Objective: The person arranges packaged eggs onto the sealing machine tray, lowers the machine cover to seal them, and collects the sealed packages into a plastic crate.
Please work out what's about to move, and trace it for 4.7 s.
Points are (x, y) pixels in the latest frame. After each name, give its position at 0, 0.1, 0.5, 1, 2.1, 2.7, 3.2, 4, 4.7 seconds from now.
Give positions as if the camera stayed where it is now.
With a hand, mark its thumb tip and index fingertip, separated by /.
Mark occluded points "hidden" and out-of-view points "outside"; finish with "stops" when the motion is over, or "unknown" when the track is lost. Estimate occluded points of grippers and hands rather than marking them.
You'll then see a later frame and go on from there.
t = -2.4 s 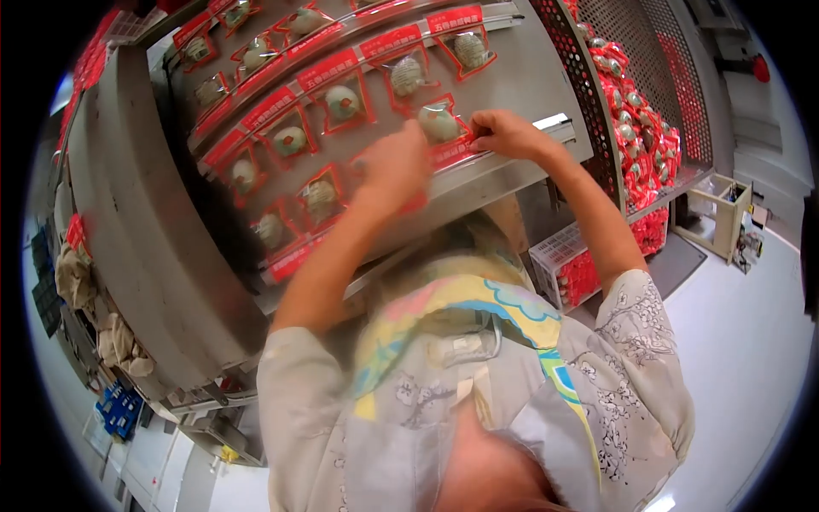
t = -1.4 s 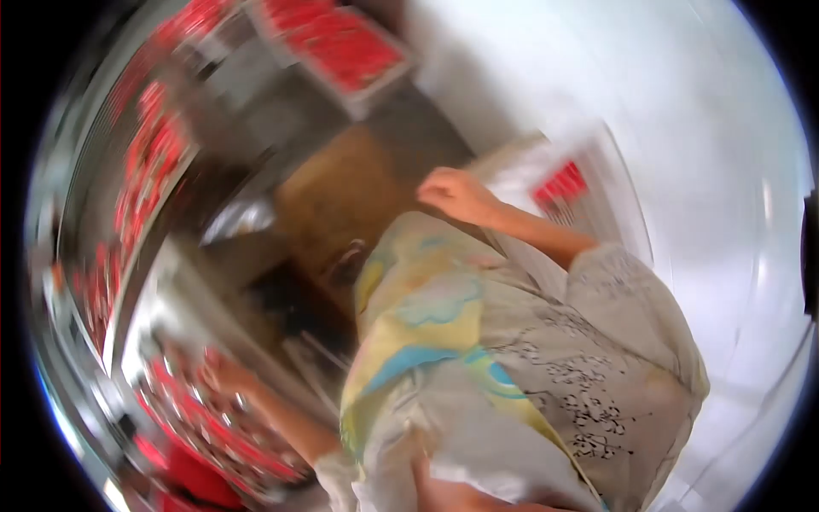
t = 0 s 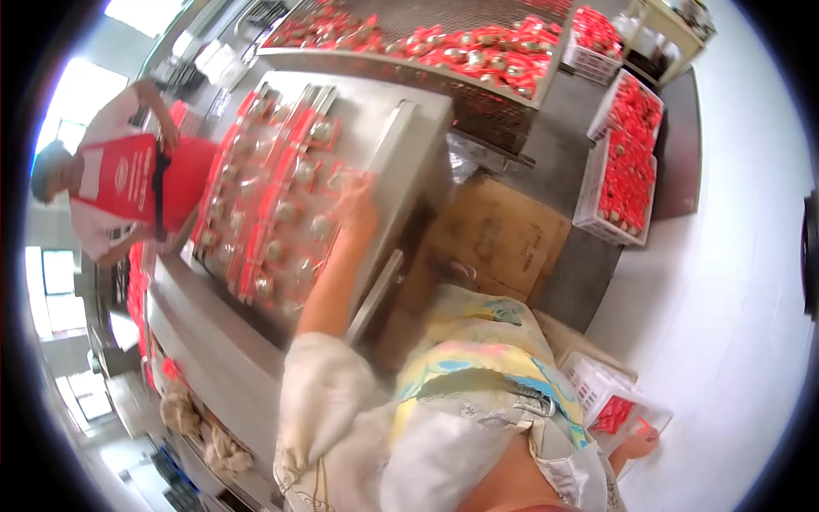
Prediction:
red-edged egg packet: (646, 428) (685, 404) (447, 126) (350, 141) (355, 139) (351, 138) (355, 141) (359, 142) (362, 143)
left hand: (363, 191)/(372, 173) (364, 191)/(372, 172) (364, 192)/(369, 172) (354, 159)/(356, 159) (364, 152)/(350, 154) (365, 149)/(342, 155) (362, 159)/(335, 154) (355, 142)/(337, 135) (389, 145)/(381, 137)
right hand: (652, 429)/(653, 431) (694, 402)/(694, 402) (468, 120)/(471, 119) (362, 139)/(358, 134) (371, 122)/(381, 122) (360, 122)/(369, 121) (373, 131)/(374, 123) (376, 130)/(385, 127) (374, 126)/(366, 120)

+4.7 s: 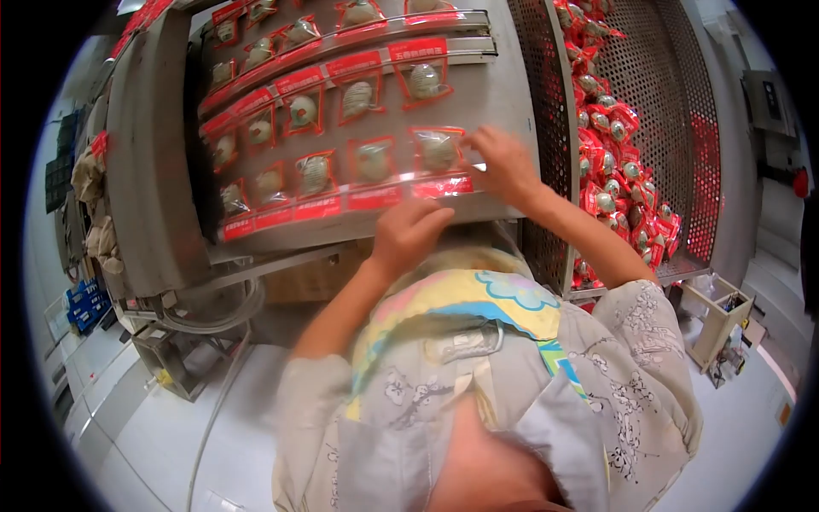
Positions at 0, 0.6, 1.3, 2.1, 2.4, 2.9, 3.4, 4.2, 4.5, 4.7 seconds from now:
steel sealing machine cover: (138, 160) (138, 160) (122, 236) (112, 187) (100, 179) (211, 124) (296, 104) (267, 83) stops
left hand: (442, 223)/(445, 214) (396, 237)/(393, 226) (254, 337)/(246, 332) (213, 380)/(202, 380) (139, 394)/(127, 398) (202, 337)/(191, 344) (292, 293)/(286, 298) (183, 314)/(169, 303) (167, 314)/(155, 307) (152, 306)/(141, 301)
right hand: (462, 170)/(467, 152) (435, 211)/(431, 202) (143, 367)/(133, 355) (148, 340)/(143, 321) (142, 376)/(131, 354) (289, 379)/(287, 363) (388, 299)/(400, 275) (197, 328)/(184, 302) (178, 293)/(162, 266) (170, 264)/(162, 234)

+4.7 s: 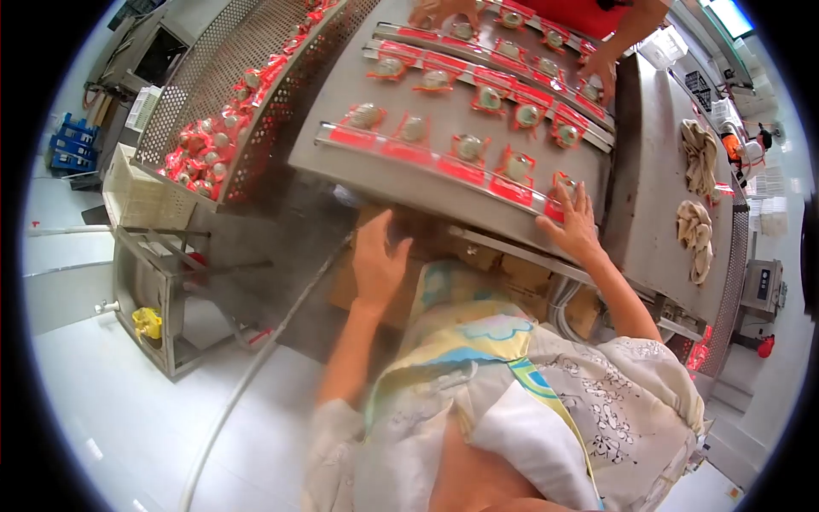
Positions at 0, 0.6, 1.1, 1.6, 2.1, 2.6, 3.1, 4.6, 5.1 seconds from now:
bunch of sealed egg packets: (467, 154) (460, 140) (483, 147) (323, 53) (203, 120) (214, 102) hidden hidden hidden
bunch of sealed egg packets: (486, 96) (486, 96) (486, 96) (486, 96) (486, 96) (486, 96) (494, 107) (281, 64) (205, 116)
left hand: (407, 239)/(389, 212) (431, 138)/(430, 102) (474, 124)/(473, 124) (303, 53)/(313, 43) (206, 132)/(197, 123) (211, 142)/(194, 127) (395, 87)/(400, 49) (262, 76)/(280, 75) (199, 136)/(203, 141)
right hand: (538, 221)/(560, 183) (496, 144)/(521, 134) (518, 135)/(524, 134) (330, 38)/(345, 27) (223, 112)/(226, 94) (225, 104)/(233, 81) (533, 111)/(577, 115) (311, 49)/(305, 54) (237, 91)/(240, 97)

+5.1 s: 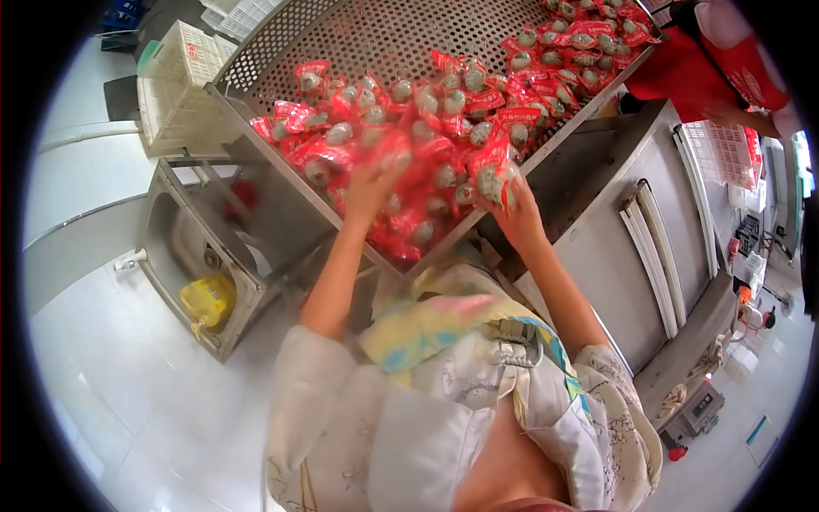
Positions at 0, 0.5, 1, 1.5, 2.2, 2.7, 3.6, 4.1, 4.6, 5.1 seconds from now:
bunch of sealed egg packets: (442, 166) (417, 174) (417, 178) (417, 178) (417, 178) hidden hidden hidden hidden hidden
left hand: (404, 172)/(395, 167) (386, 188)/(367, 158) (397, 182)/(379, 163) (407, 187)/(394, 161) (417, 222)/(414, 185) (416, 221)/(421, 186) (671, 390)/(698, 393) (562, 442)/(586, 441) (516, 468)/(540, 467) (559, 439)/(584, 428)
right hand: (515, 179)/(494, 162) (437, 200)/(442, 162) (425, 220)/(429, 209) (420, 231)/(428, 212) (395, 232)/(395, 206) (483, 351)/(495, 341) (482, 429)/(481, 426) (497, 469)/(499, 469) (457, 475)/(458, 476) outside

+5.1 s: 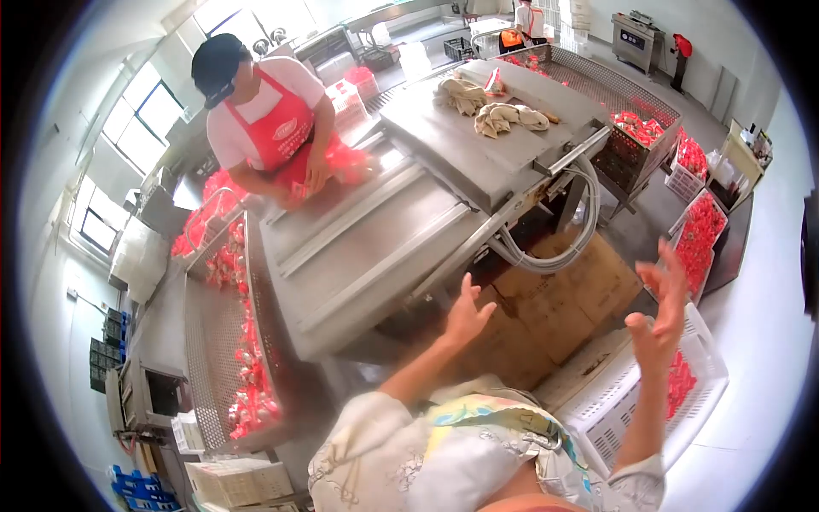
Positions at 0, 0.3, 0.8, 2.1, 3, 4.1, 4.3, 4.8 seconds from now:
bunch of unsealed egg packets: (676, 381) (676, 381) (676, 381) (669, 346) (665, 347) (695, 335) (653, 293) (386, 226)
left hand: (492, 304)/(464, 273) (484, 310)/(460, 278) (515, 300)/(508, 267) (660, 329)/(659, 314) (661, 336)/(658, 329) (693, 323)/(691, 320) (643, 287)/(641, 281) (359, 227)/(357, 232)
right hand: (627, 322)/(669, 249) (704, 420)/(770, 119) (748, 323)/(795, 272) (662, 356)/(680, 366) (665, 356)/(676, 360) (703, 350)/(713, 338) (668, 308)/(677, 291) (386, 221)/(382, 208)

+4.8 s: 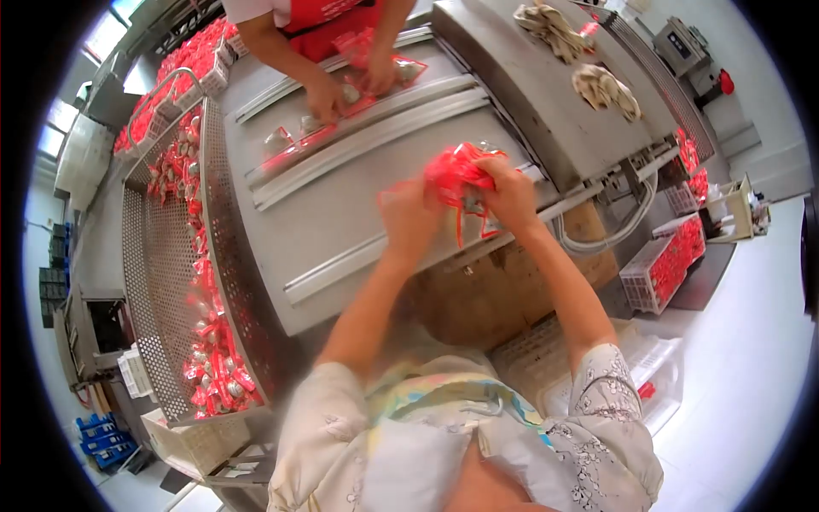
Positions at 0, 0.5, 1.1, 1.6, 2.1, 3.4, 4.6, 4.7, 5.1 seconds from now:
bunch of unsealed egg packets: (461, 182) (434, 153) (441, 150) stops
red-edged egg packet: hidden hidden (377, 167) (331, 192) (302, 211) (293, 207) (287, 203) stops
red-edged egg packet: hidden hidden hidden hidden hidden hidden (376, 166) (366, 173) (348, 201)
left hand: (435, 182)/(426, 187) (421, 146)/(403, 143) (368, 177)/(361, 167) (312, 195)/(313, 192) (288, 212)/(294, 210) (274, 207)/(283, 212) (372, 163)/(370, 165) (358, 174)/(361, 180) (326, 203)/(330, 207)
right hand: (476, 183)/(477, 162) (437, 142)/(439, 112) (456, 159)/(457, 140) (341, 194)/(341, 190) (303, 198)/(305, 201) (302, 186)/(307, 194) (388, 178)/(389, 166) (378, 175)/(380, 167) (351, 178)/(357, 188)

